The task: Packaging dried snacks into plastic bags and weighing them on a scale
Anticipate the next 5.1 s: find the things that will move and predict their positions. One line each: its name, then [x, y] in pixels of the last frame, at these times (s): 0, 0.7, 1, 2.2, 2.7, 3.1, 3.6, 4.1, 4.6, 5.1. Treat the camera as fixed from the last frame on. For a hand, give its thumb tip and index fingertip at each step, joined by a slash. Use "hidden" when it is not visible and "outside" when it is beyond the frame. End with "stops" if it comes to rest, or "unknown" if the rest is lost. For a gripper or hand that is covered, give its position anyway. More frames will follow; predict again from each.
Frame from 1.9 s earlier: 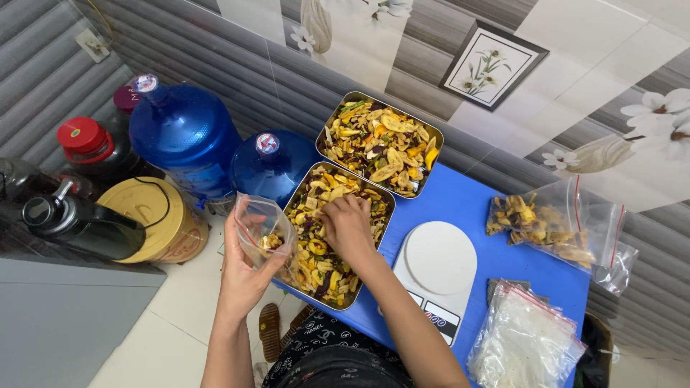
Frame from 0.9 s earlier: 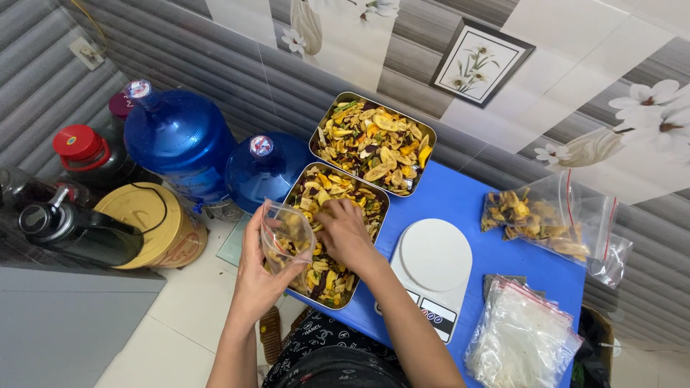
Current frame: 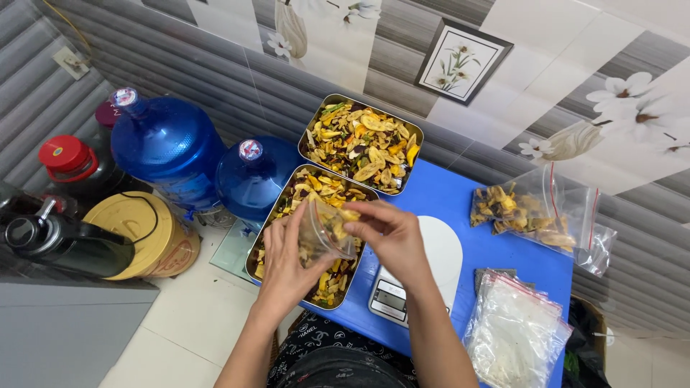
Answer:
clear zip bag with dried snacks: [322, 232] [323, 240] [305, 237] [283, 236] [286, 236] [291, 235] [316, 233] [319, 244] [287, 235] [283, 235]
left hand: [338, 254]/[305, 200] [338, 261]/[318, 205] [328, 257]/[290, 198] [308, 254]/[264, 201] [311, 254]/[268, 202] [312, 256]/[271, 199] [330, 255]/[296, 201] [336, 267]/[313, 209] [308, 255]/[265, 201] [299, 257]/[261, 201]
right hand: [342, 228]/[347, 204] [339, 248]/[324, 234] [354, 222]/[344, 209] [351, 221]/[340, 211] [335, 227]/[337, 214] [341, 225]/[343, 212] [350, 229]/[355, 208] [333, 249]/[325, 239] [351, 209]/[346, 198] [344, 212]/[345, 204]

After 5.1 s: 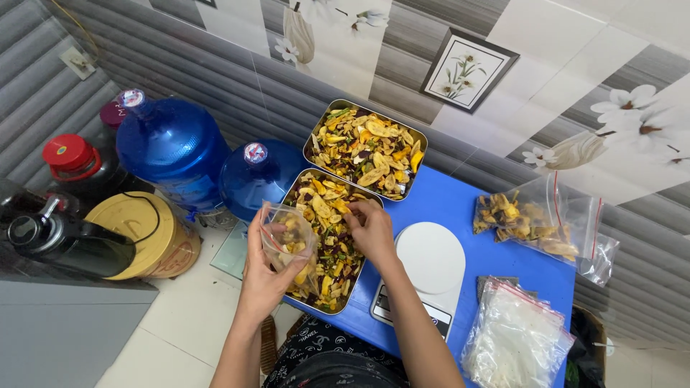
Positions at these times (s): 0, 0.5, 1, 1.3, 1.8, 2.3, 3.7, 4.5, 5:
clear zip bag with dried snacks: [288, 239] [292, 240] [322, 241] [325, 246] [280, 241] [281, 238] [291, 243] [318, 250] [298, 247]
orange dried fruit slice: [343, 208] [345, 217] [347, 237] hidden hidden hidden hidden hidden hidden
tan dried fruit chip: hidden hidden hidden hidden hidden hidden [345, 231] [332, 241] hidden
left hand: [303, 261]/[267, 205] [313, 262]/[270, 207] [339, 263]/[305, 208] [344, 266]/[317, 211] [306, 256]/[257, 204] [306, 257]/[261, 204] [314, 264]/[272, 208] [339, 276]/[312, 216] [323, 271]/[284, 207]
right hand: [348, 217]/[349, 209] [348, 229]/[347, 220] [362, 253]/[355, 235] [344, 260]/[336, 254] [345, 230]/[338, 223] [322, 224]/[323, 209] [343, 237]/[342, 229] [330, 263]/[324, 258] [351, 225]/[345, 216]

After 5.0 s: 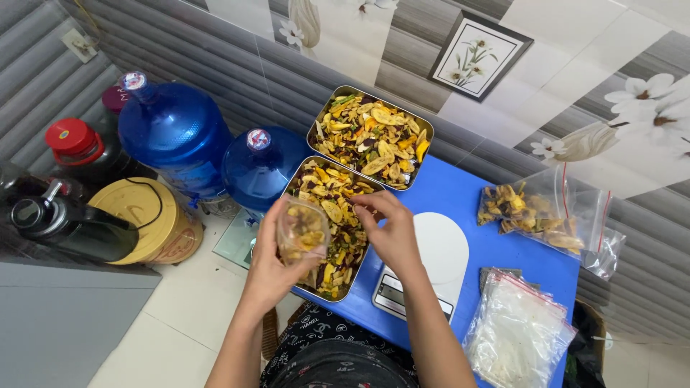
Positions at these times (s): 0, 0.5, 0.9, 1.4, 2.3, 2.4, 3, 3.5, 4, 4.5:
clear zip bag with dried snacks: [303, 232] [299, 227] [312, 229] [323, 228] [291, 229] [294, 229] [300, 223] [306, 220] [312, 219] [304, 220]
long banana chip: hidden [335, 209] [356, 194] [332, 223] hidden hidden hidden hidden hidden hidden
left hand: [328, 256]/[288, 191] [321, 243]/[280, 191] [334, 248]/[293, 191] [341, 250]/[308, 195] [314, 247]/[270, 193] [317, 246]/[275, 192] [322, 239]/[281, 185] [325, 237]/[287, 182] [332, 240]/[297, 182] [323, 240]/[287, 185]
right hand: [356, 211]/[351, 201] [339, 214]/[340, 209] [371, 192]/[367, 198] [341, 238]/[337, 233] [334, 243]/[332, 221] [336, 245]/[330, 222] [335, 240]/[333, 224] [336, 233]/[333, 220] [343, 230]/[338, 218] [345, 228]/[344, 212]

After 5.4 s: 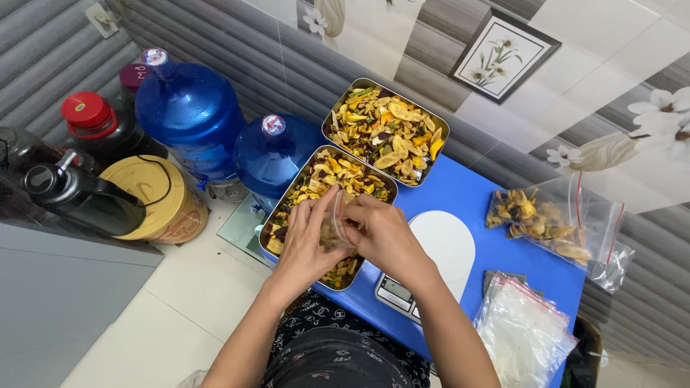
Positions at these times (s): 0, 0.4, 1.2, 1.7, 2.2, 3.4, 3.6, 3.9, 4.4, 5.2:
clear zip bag with dried snacks: [334, 223] [330, 220] [314, 224] [317, 224] [328, 221] [327, 223] [331, 221] [315, 208] [336, 212] [420, 253]
small dark dried snack piece: hidden hidden hidden [351, 231] [361, 202] hidden hidden hidden hidden hidden
left hand: [350, 245]/[336, 185] [344, 243]/[315, 184] [337, 243]/[299, 183] [338, 243]/[301, 183] [345, 243]/[312, 184] [350, 244]/[326, 185] [345, 240]/[316, 181] [343, 232]/[293, 172] [347, 251]/[299, 182] [379, 228]/[416, 236]
right hand: [348, 232]/[338, 221] [381, 209]/[369, 196] [347, 245]/[342, 220] [349, 237]/[347, 226] [358, 215]/[360, 196] [340, 223]/[327, 215] [354, 208]/[342, 197] [337, 231]/[342, 195] [357, 219]/[354, 219] [456, 283]/[460, 261]

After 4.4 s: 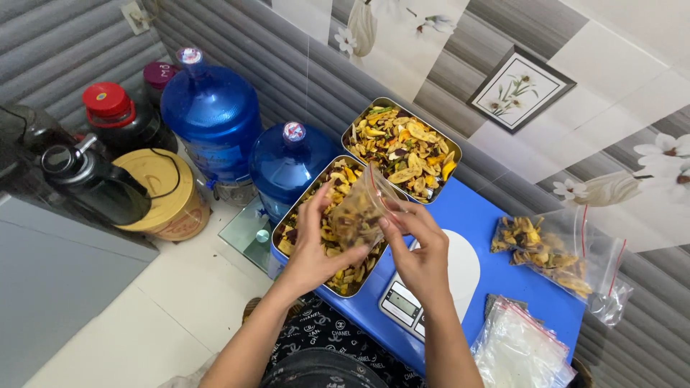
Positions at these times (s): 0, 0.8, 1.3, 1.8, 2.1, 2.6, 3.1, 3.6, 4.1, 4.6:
clear zip bag with dried snacks: [360, 211] [433, 260] [442, 274] [436, 273] [442, 289] [432, 294] [446, 287] [501, 234] [512, 218] [511, 214]
left hand: [367, 249]/[328, 181] [395, 235]/[428, 248] [414, 257]/[441, 267] [408, 251]/[425, 260] [414, 261]/[422, 262] [418, 267]/[426, 268] [422, 260]/[434, 269] [405, 275]/[419, 270] [384, 278]/[400, 271] [318, 237]/[323, 225]
right hand: [381, 219]/[377, 219] [471, 287]/[476, 266] [470, 303]/[478, 282] [490, 315]/[532, 300] [463, 323]/[477, 312] [460, 341]/[460, 291] [475, 304]/[472, 299] [529, 238]/[527, 229] [544, 216]/[548, 209] [512, 231]/[512, 218]

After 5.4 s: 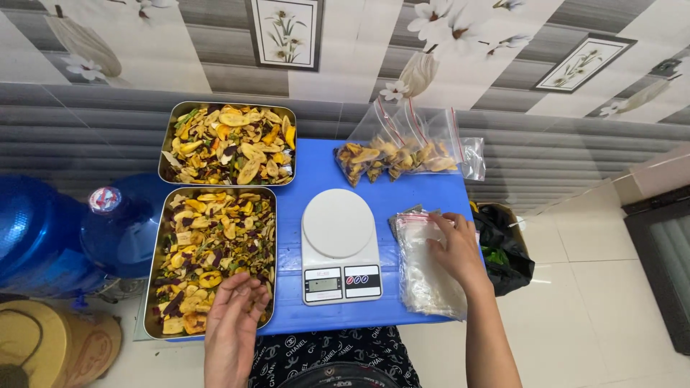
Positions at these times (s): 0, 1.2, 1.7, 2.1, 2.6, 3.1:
empty clear zip bag: [431, 264] [435, 263] [446, 244] [252, 258] [243, 250] [254, 250]
left hand: [245, 291]/[248, 274] [249, 291]/[255, 278] [258, 295]/[259, 280] [312, 292]/[284, 261] [279, 293]/[273, 276] [280, 312]/[278, 295]
right hand: [433, 245]/[430, 217] [451, 239]/[448, 232] [483, 258]/[490, 251] [308, 273]/[301, 268] [287, 271]/[272, 240] [287, 262]/[278, 228]

